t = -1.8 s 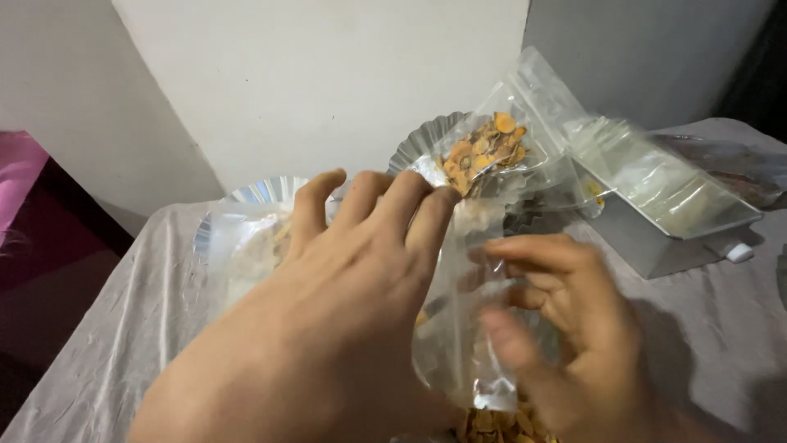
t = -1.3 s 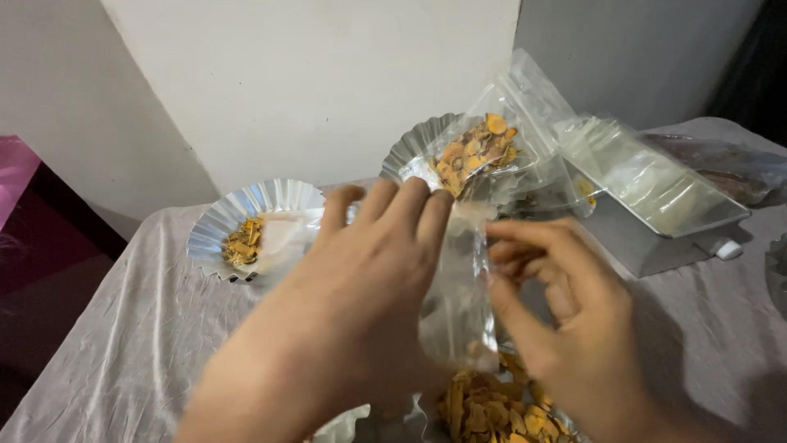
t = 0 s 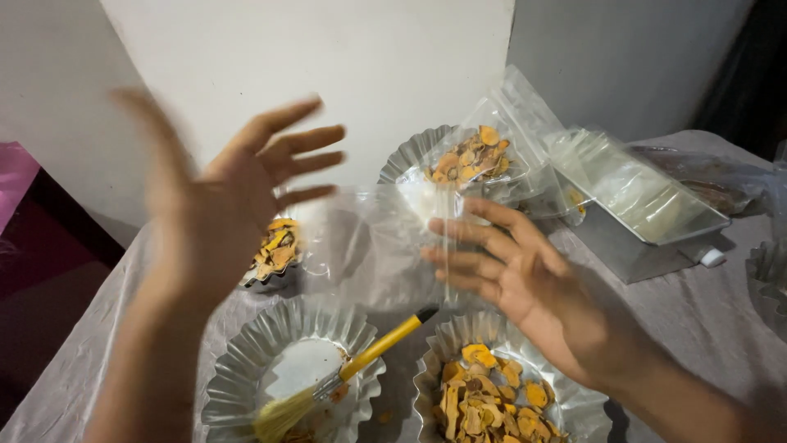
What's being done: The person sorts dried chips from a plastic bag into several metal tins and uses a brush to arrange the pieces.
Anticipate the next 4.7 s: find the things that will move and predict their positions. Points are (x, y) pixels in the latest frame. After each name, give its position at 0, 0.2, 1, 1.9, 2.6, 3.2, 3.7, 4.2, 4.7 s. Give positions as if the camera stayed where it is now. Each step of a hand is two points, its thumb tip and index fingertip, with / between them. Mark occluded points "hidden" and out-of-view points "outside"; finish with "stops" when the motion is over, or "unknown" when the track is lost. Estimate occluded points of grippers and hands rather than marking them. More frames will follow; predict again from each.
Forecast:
clear plastic zip bag: (381, 246) (391, 229) (372, 229) (374, 228) (401, 217) (436, 195) (455, 193) (467, 206) (434, 213)
left hand: (131, 114)/(328, 97) (383, 191)/(354, 78) (201, 110)/(272, 107) (220, 131)/(262, 165) (354, 182)/(369, 153) (369, 195)/(343, 203) (383, 174)/(362, 168) (353, 229)/(390, 186) (361, 226)/(332, 241)
right hand: (520, 269)/(465, 204) (485, 212)/(460, 193) (479, 422)/(473, 222) (560, 285)/(488, 192) (501, 264)/(481, 232) (517, 242)/(498, 227) (516, 249)/(495, 239) (539, 220)/(511, 242) (535, 235)/(498, 248)

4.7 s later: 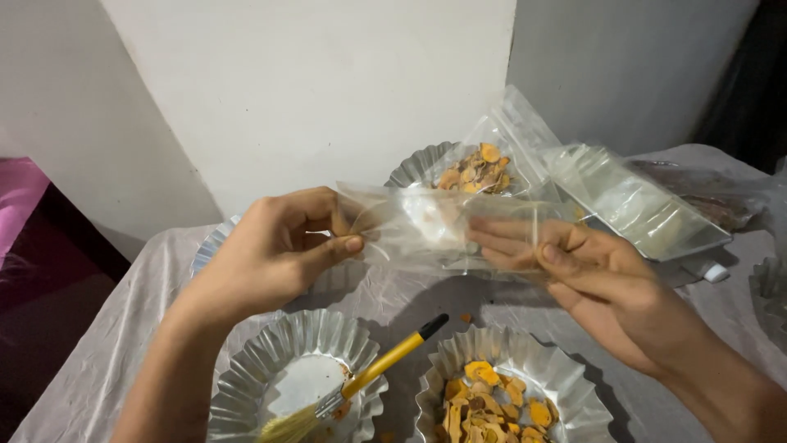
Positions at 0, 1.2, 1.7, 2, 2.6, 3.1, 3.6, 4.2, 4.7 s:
clear plastic zip bag: (437, 231) (376, 267) (380, 344) (409, 353) (460, 356) (445, 325) (393, 315) (468, 366) (487, 350)
bunch of dried orange chips: (494, 406) (494, 406) (490, 401) (528, 394) (526, 337) (514, 412) (512, 427) (547, 357) (534, 310)
left hand: (366, 243)/(338, 258) (484, 330)/(526, 240) (393, 432)/(424, 277) (416, 427)/(457, 291) (489, 431)/(499, 261) (471, 400)/(501, 234) (401, 411)/(452, 243) outside/(511, 288) (518, 415)/(510, 262)
right hand: (536, 253)/(500, 266) (575, 352)/(477, 269) outside/(463, 424) (560, 386)/(506, 382) (519, 375)/(499, 300) (558, 304)/(576, 305) outside/(472, 394) (532, 389)/(512, 333) (541, 354)/(536, 281)

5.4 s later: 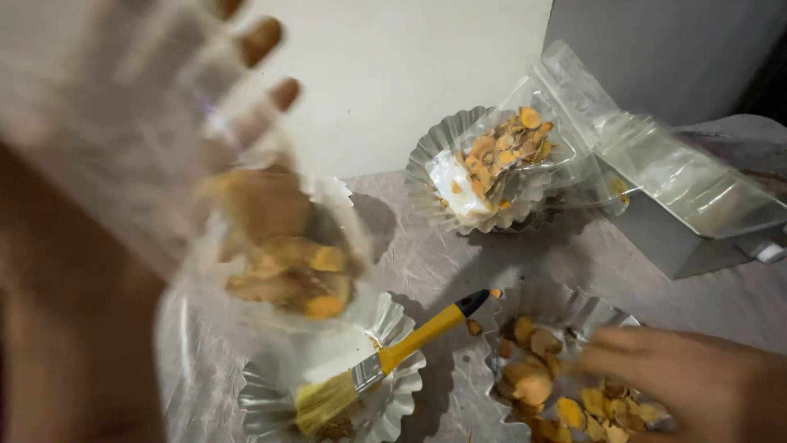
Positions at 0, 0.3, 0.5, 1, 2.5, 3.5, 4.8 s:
clear plastic zip bag: (221, 203) (333, 196) (378, 222) (433, 269) (511, 352) (183, 206) (342, 258)
bunch of dried orange chips: (280, 252) (298, 238) (319, 257) (494, 403) (578, 333) (255, 278) (509, 416)
left hand: (164, 152)/(227, 36) (334, 269)/(309, 37) (373, 288)/(360, 58) (472, 359)/(470, 156) (526, 428)/(548, 289) (137, 166)/(190, 38) (335, 342)/(394, 150)
right hand: (607, 390)/(563, 341) (548, 387)/(527, 345) outside/(524, 340) outside/(455, 383) (556, 377)/(556, 302) (608, 431)/(529, 356) (489, 436)/(482, 428)

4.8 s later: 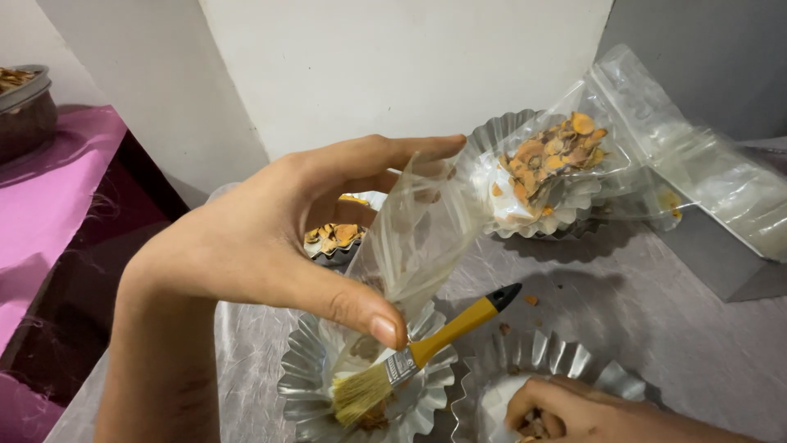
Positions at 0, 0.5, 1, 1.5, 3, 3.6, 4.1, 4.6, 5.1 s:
clear plastic zip bag: (400, 252) (444, 291) (516, 351) (537, 345) (451, 306) (435, 303) (443, 313) (541, 348) (494, 296)
bunch of dried orange chips: (539, 427) (578, 440) (609, 338) (616, 338) (433, 313) (429, 317) (440, 328) (528, 349) (476, 307)
left hand: (392, 333)/(455, 148) (458, 389)/(504, 204) (523, 435)/(557, 289) (555, 432)/(583, 279) (468, 393)/(488, 224) (462, 385)/(478, 223) (470, 397)/(489, 242) (565, 430)/(589, 274) (545, 387)/(559, 207)
right hand: outside/(506, 435) outside (605, 368)/(570, 331) (604, 355)/(571, 320) outside/(541, 423) outside outside (588, 348)/(580, 317) (684, 350)/(648, 330)

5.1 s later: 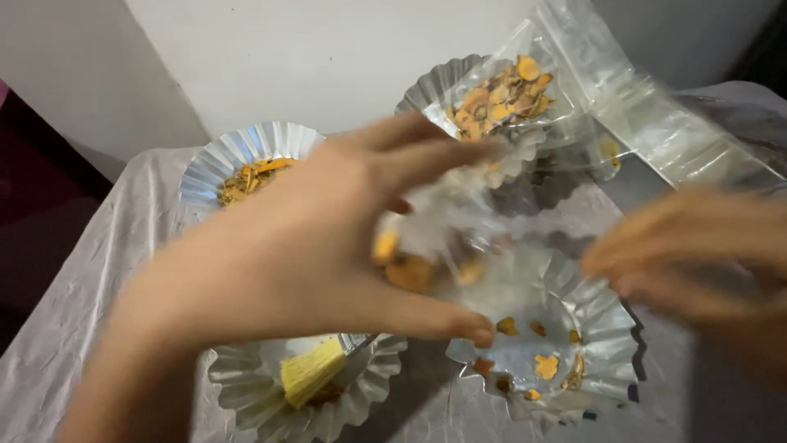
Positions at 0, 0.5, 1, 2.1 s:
clear plastic zip bag: (430, 252) (368, 236) (388, 251) (478, 319)
bunch of dried orange chips: (412, 265) (330, 253) (355, 261) (453, 316)
left hand: (481, 340)/(496, 152) (406, 340)/(414, 121) (424, 340)/(440, 139) (518, 389)/(543, 214)
right hand: (615, 289)/(584, 272) (571, 361)/(505, 331) (491, 401)/(467, 396) (512, 319)/(505, 288)

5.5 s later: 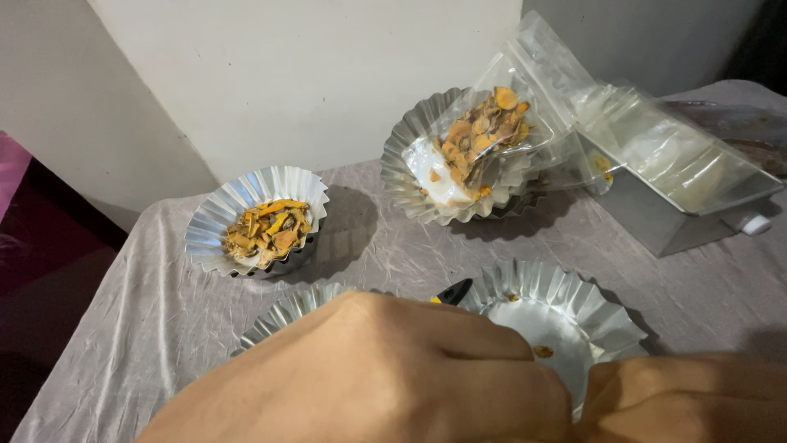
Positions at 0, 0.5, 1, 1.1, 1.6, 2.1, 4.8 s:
clear plastic zip bag: hidden hidden (517, 423) (522, 410) (530, 404) (543, 422) (552, 312)
bunch of dried orange chips: hidden hidden hidden (491, 433) (498, 427) (499, 441) (546, 319)
left hand: (547, 381)/(531, 359) (534, 396)/(523, 366) (491, 400)/(499, 370) (358, 431)/(400, 391) outside/(371, 403) (336, 438)/(399, 390) unknown

